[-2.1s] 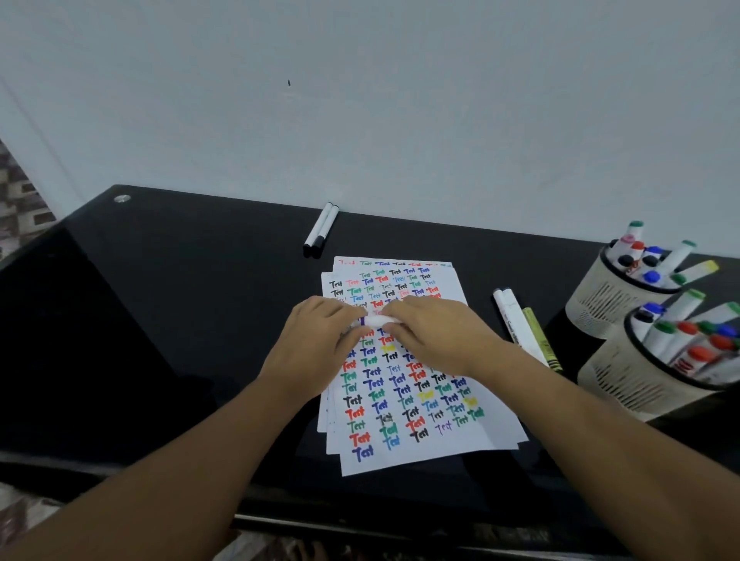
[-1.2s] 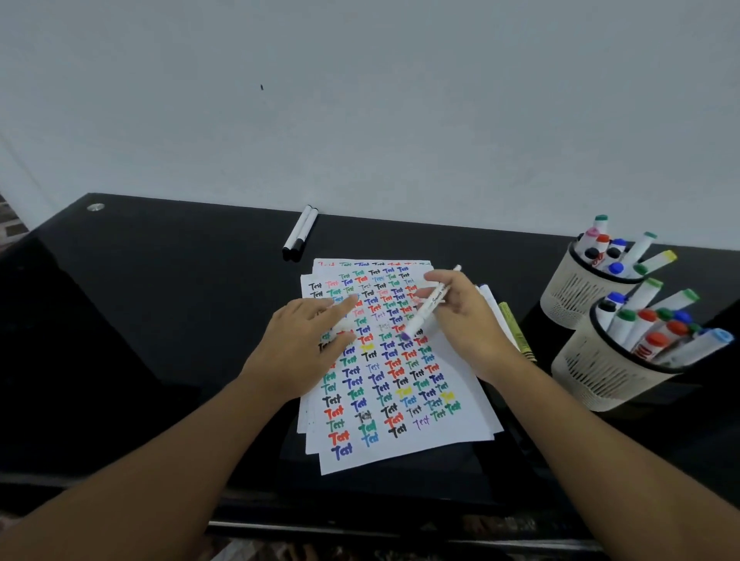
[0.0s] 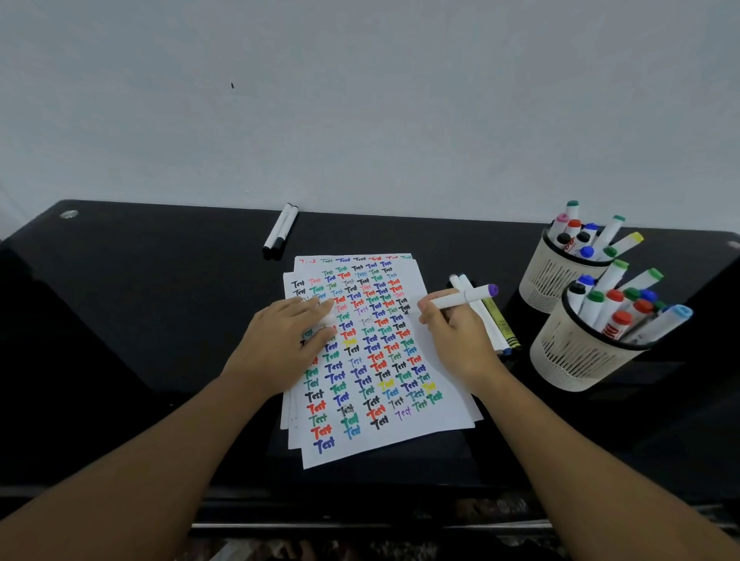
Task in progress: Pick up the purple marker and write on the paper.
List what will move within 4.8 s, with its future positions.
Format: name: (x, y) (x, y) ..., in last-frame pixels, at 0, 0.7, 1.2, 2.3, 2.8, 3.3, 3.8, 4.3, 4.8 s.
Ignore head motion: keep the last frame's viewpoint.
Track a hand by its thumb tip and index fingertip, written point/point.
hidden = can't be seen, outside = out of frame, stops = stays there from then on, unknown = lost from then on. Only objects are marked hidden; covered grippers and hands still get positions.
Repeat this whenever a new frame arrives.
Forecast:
white marker with purple ends: (457, 298) (457, 300) (461, 299) (461, 301) (460, 301) (446, 318) (383, 289) (371, 315) (353, 318)
left hand: (331, 327)/(328, 295) (331, 327)/(328, 296) (331, 327)/(329, 296) (331, 327)/(328, 297) (331, 327)/(328, 295) (317, 323)/(314, 309) (314, 319)/(315, 303) (315, 318)/(317, 301) (321, 326)/(325, 308)
right hand: (426, 301)/(421, 305) (425, 300)/(421, 311) (429, 299)/(424, 309) (431, 298)/(426, 306) (432, 298)/(428, 310) (430, 314)/(419, 295) (381, 292)/(377, 262) (371, 315)/(359, 302) (352, 319)/(343, 296)

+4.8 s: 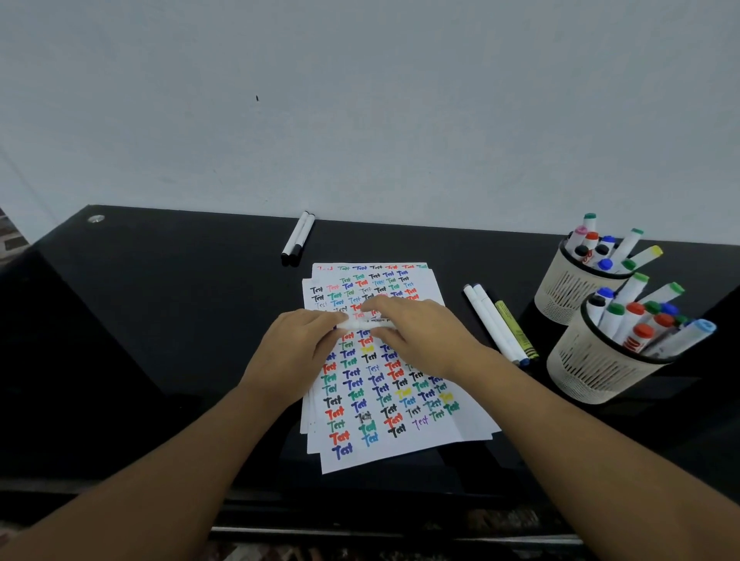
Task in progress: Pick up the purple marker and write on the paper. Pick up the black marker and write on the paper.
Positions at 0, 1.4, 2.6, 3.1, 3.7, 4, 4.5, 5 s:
white marker with purple ends: (372, 325) (444, 250) (652, 182) (633, 215) (613, 249) stops
left hand: (340, 332)/(343, 315) (354, 338)/(338, 311) (356, 342)/(337, 315) (356, 341)/(337, 317) (350, 333)/(320, 304) (346, 332)/(319, 305) (345, 324)/(323, 298) (346, 327)/(324, 301)
right hand: (371, 326)/(361, 303) (446, 257)/(445, 257) (622, 218)/(682, 133) (619, 224)/(614, 227) (445, 224)/(442, 227) (339, 273)/(322, 254) (317, 254)/(303, 243) (317, 238)/(316, 227)

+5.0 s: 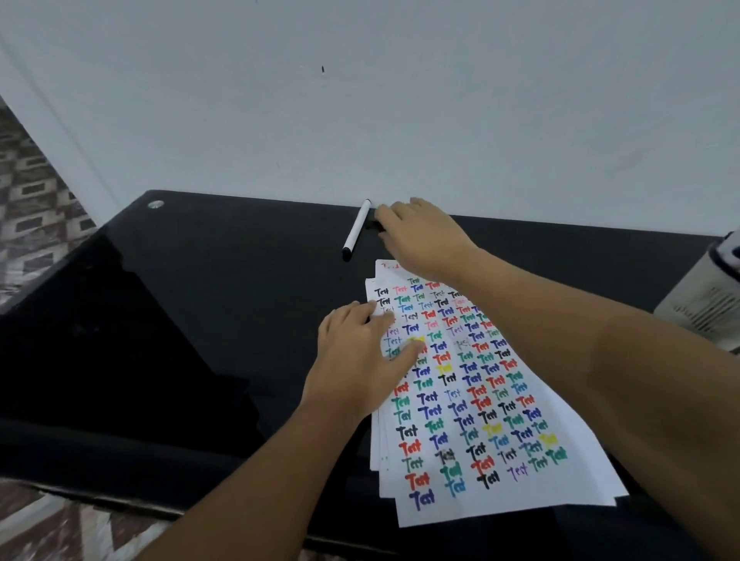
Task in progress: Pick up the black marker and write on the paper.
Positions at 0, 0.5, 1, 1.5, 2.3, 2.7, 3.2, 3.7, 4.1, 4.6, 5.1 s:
black marker with printed label: (377, 226) (432, 315) (442, 331) (527, 329) (586, 342) stops
black marker cap: hidden (412, 314) (415, 330) (407, 328) stops
left hand: (420, 340)/(391, 305) (407, 324)/(391, 292) (407, 334)/(407, 318) (409, 342)/(398, 317) (432, 357)/(427, 326) stops
right hand: (384, 232)/(383, 219) (423, 313)/(421, 315) (426, 331)/(428, 328) (544, 322)/(519, 300) (552, 332)/(540, 357) (546, 333)/(541, 357) (547, 335)/(538, 350) (556, 335)/(548, 352) stops

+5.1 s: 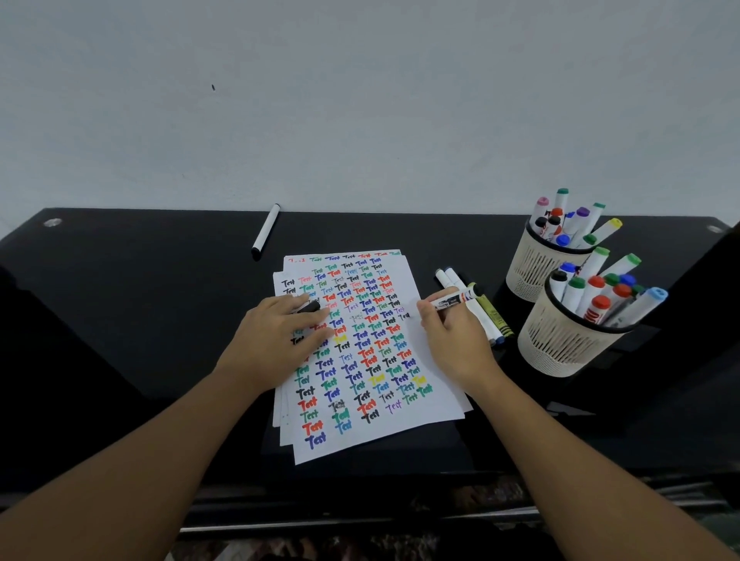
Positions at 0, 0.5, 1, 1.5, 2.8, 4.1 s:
black marker with printed label: (446, 302) (451, 301) (410, 312) (355, 304) hidden (379, 272)
left hand: (326, 330)/(326, 306) (324, 327)/(322, 306) (301, 312)/(298, 296) (299, 309)/(299, 294) (325, 323)/(301, 294) (324, 324)/(302, 296)
right hand: (424, 299)/(422, 317) (427, 296)/(424, 302) (418, 313)/(398, 284) (360, 304)/(349, 294) (348, 304)/(320, 273) (376, 278)/(378, 281)

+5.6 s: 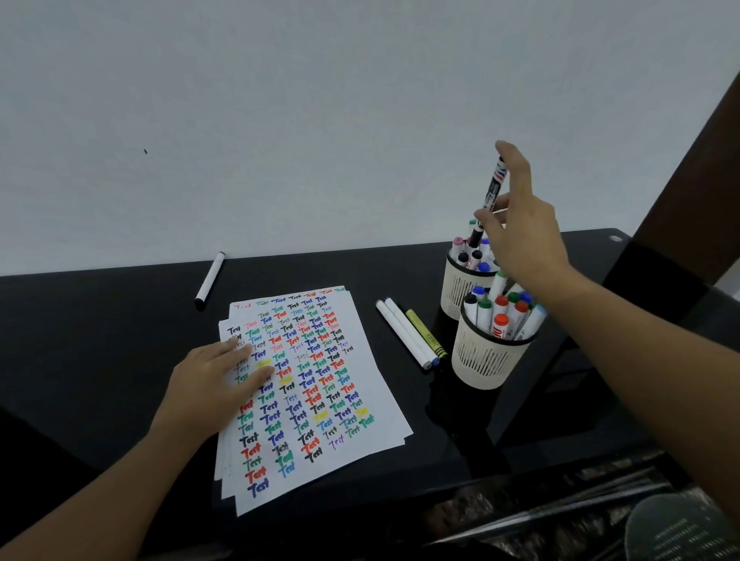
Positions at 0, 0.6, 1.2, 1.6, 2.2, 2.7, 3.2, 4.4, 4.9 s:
black marker with printed label: (490, 200) (486, 219) hidden hidden hidden hidden (492, 251) stops
white marker with black ends: (210, 279) (210, 279) (210, 279) (210, 279) (210, 279) (203, 277) (278, 332) (279, 347) (337, 319)
left hand: (271, 370)/(247, 344) (270, 370)/(248, 343) (271, 371)/(247, 344) (266, 365)/(237, 339) (257, 359)/(241, 341) (258, 358)/(240, 337) (247, 347)/(232, 320) (253, 359)/(253, 344) (265, 365)/(276, 339)
right hand: (482, 211)/(507, 142) (486, 217)/(487, 183) (465, 219)/(462, 231) (340, 245)/(337, 251) (232, 302)/(185, 281) (208, 281)/(206, 271) (271, 333)/(273, 330) (279, 347)/(275, 333) (343, 331)/(334, 307)

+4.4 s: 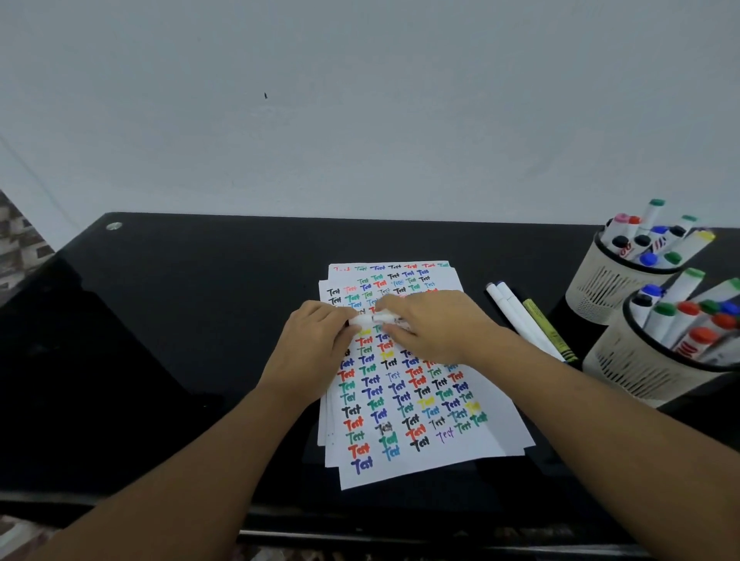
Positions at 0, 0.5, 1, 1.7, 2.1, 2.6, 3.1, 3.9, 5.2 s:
white marker with black ends: (382, 318) (450, 298) (507, 346) (510, 331) (508, 331) (514, 331) (514, 330) (518, 331) (527, 332)
left hand: (355, 327)/(354, 310) (369, 336)/(380, 309) (386, 354)/(379, 319) stops
right hand: (384, 319)/(378, 303) (455, 312)/(450, 284) (469, 337)/(470, 331) (475, 327)/(475, 347) (473, 328)/(473, 345) (478, 329)/(478, 337) (478, 329)/(477, 341) (482, 326)/(483, 334) (487, 323)/(489, 328)

